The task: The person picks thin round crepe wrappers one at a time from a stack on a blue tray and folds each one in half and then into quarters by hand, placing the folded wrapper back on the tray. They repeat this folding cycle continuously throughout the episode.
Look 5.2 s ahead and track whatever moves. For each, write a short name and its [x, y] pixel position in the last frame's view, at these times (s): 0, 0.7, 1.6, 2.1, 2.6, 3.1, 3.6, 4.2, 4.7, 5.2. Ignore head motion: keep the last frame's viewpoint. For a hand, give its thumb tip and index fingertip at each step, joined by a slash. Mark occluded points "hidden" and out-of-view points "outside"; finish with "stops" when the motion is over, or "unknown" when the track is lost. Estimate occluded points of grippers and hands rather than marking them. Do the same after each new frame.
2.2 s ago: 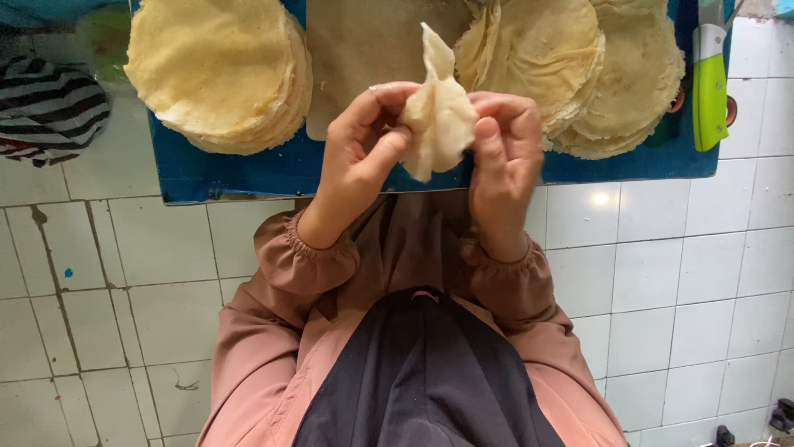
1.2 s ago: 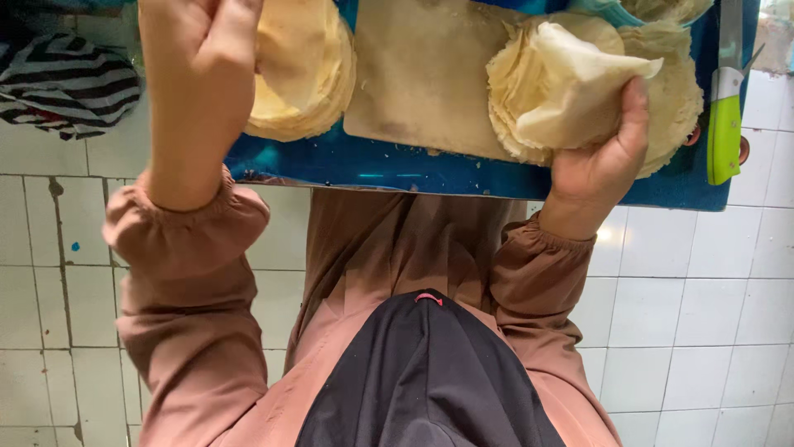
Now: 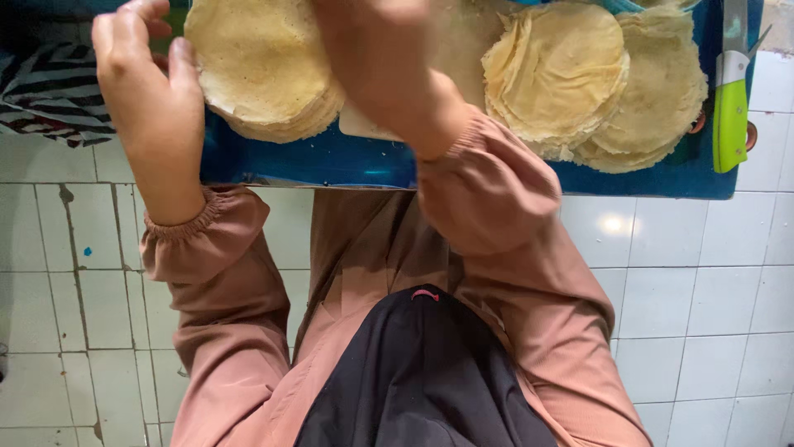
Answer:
thin round crepe wrapper: [448, 60] [249, 55] [251, 51] [251, 51] [251, 51] [251, 51] [251, 51] [251, 51] hidden hidden
thin round crepe wrapper: hidden hidden hidden hidden [428, 62] [456, 77] [458, 68] [433, 88] [317, 73] [257, 62]
thin round crepe wrapper: hidden hidden hidden hidden [465, 84] [465, 80] [462, 72] [515, 86] [574, 83] [566, 79]
small bunch of crepe wrappers: [555, 72] [555, 72] [507, 87] [485, 85] [685, 88] [568, 84] stops
left hand: [181, 58]/[167, 27] [185, 41]/[167, 34] [481, 99]/[477, 52] [458, 102]/[444, 33] [424, 87]/[408, 21] [417, 80]/[414, 41] [451, 104]/[447, 86] [387, 62]/[393, 70] [230, 27]/[264, 13] outside/[184, 6]

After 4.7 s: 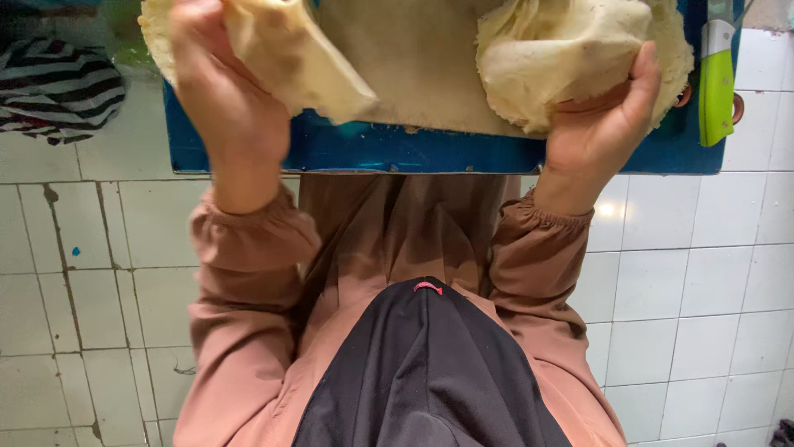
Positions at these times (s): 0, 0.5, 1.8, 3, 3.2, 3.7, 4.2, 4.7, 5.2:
thin round crepe wrapper: [295, 56] [234, 48] [226, 44] hidden hidden hidden hidden hidden hidden
thin round crepe wrapper: [561, 62] [554, 59] [413, 86] [241, 47] stops
thin round crepe wrapper: hidden hidden hidden hidden hidden hidden hidden [443, 57] [434, 73]
small bunch of crepe wrappers: [527, 19] [527, 19] [527, 19] [527, 19] [527, 19] [527, 19] [542, 61] [479, 51] [477, 70]
left hand: [199, 7]/outside outside [389, 113]/[399, 80] outside [158, 8]/[147, 17] [194, 19]/[169, 3] [187, 25]/outside [423, 68]/[435, 59] [408, 67]/[410, 67]
right hand: [653, 59]/[632, 24] [639, 54]/[622, 24] [428, 125]/[420, 119] [448, 99]/[436, 90] [450, 99]/[436, 88] [447, 102]/[435, 89] [516, 123]/[528, 110] [451, 107]/[459, 103] [500, 72]/[501, 85]

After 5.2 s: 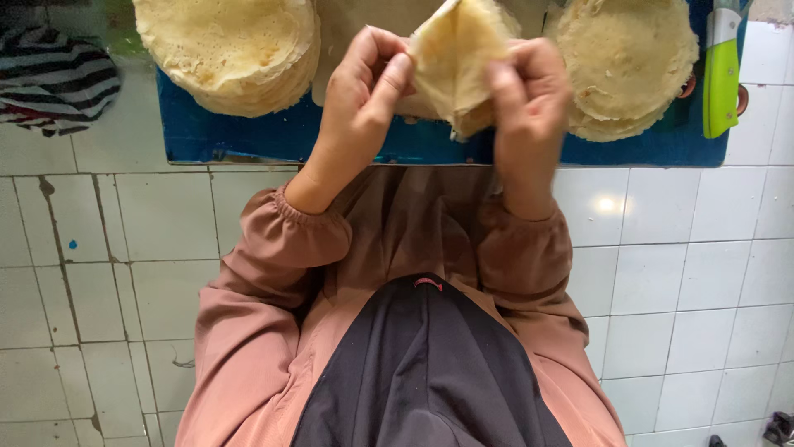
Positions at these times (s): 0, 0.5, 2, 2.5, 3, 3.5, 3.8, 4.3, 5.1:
thin round crepe wrapper: [434, 62] [397, 51] [246, 32] [259, 39] [169, 33] [170, 31] [215, 35] stops
small bunch of crepe wrappers: [478, 60] [585, 57] [556, 50] [557, 47] [553, 51] [552, 52] [563, 54] [445, 70] [482, 54]
left hand: [408, 56]/[410, 57] [308, 38]/[337, 23] outside/[144, 22] [254, 26]/[231, 2] [290, 15]/[277, 11] [282, 22]/[281, 12] [346, 34]/[337, 5] [408, 91]/[420, 62] [335, 60]/[356, 50]
right hand: [501, 61]/[502, 76] [663, 72]/[655, 31] [579, 50]/[582, 68] [583, 46]/[584, 66] [579, 49]/[579, 66] [575, 52]/[578, 67] [578, 56]/[577, 68] [447, 102]/[456, 86] [527, 85]/[526, 87]

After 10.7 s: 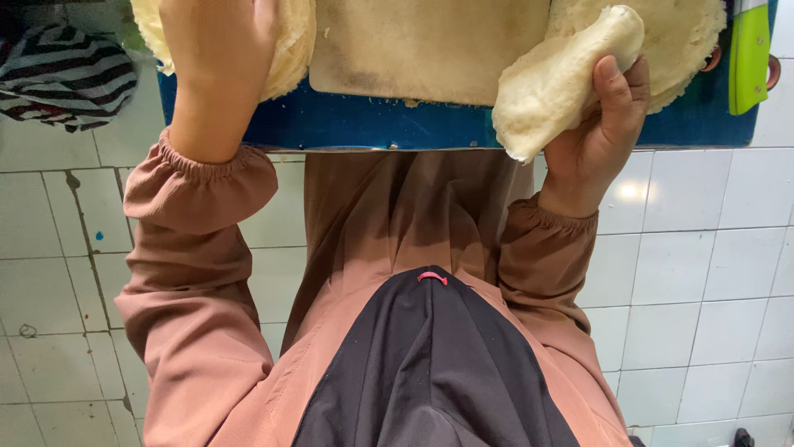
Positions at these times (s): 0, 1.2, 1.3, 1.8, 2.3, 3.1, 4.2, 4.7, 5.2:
thin round crepe wrapper: hidden hidden hidden [418, 80] [399, 74] [406, 106] [224, 69] [222, 54] [220, 41]
small bunch of crepe wrappers: [564, 81] [526, 80] [477, 77] [442, 67] [423, 70] [434, 124] [574, 90] [565, 86] [565, 85]
right hand: [611, 65]/[618, 29] [546, 79]/[547, 59] [485, 96]/[489, 71] [427, 122]/[426, 111] [455, 112]/[453, 114] [470, 109]/[470, 95] [644, 78]/[630, 45] [631, 76]/[625, 38] [629, 80]/[624, 44]

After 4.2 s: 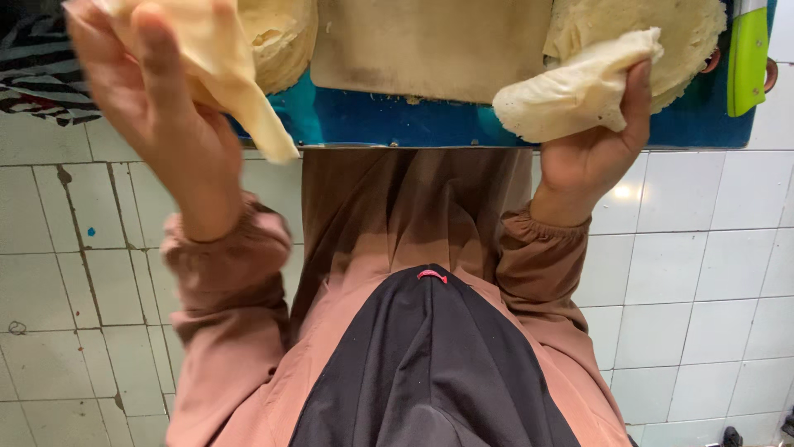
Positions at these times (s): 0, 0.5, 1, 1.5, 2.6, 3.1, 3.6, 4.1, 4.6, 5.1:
thin round crepe wrapper: [223, 62] [221, 47] [218, 33] [216, 20] hidden hidden hidden hidden hidden hidden
small bunch of crepe wrappers: [573, 89] [565, 86] [565, 85] [484, 87] hidden hidden outside stops
bunch of crepe wrappers: [664, 27] [664, 27] [664, 27] [664, 27] [664, 27] [664, 27] [664, 27] [635, 27] outside outside
right hand: [643, 79]/[629, 46] [630, 77]/[625, 39] [628, 80]/[623, 45] [470, 117]/[478, 109] unknown

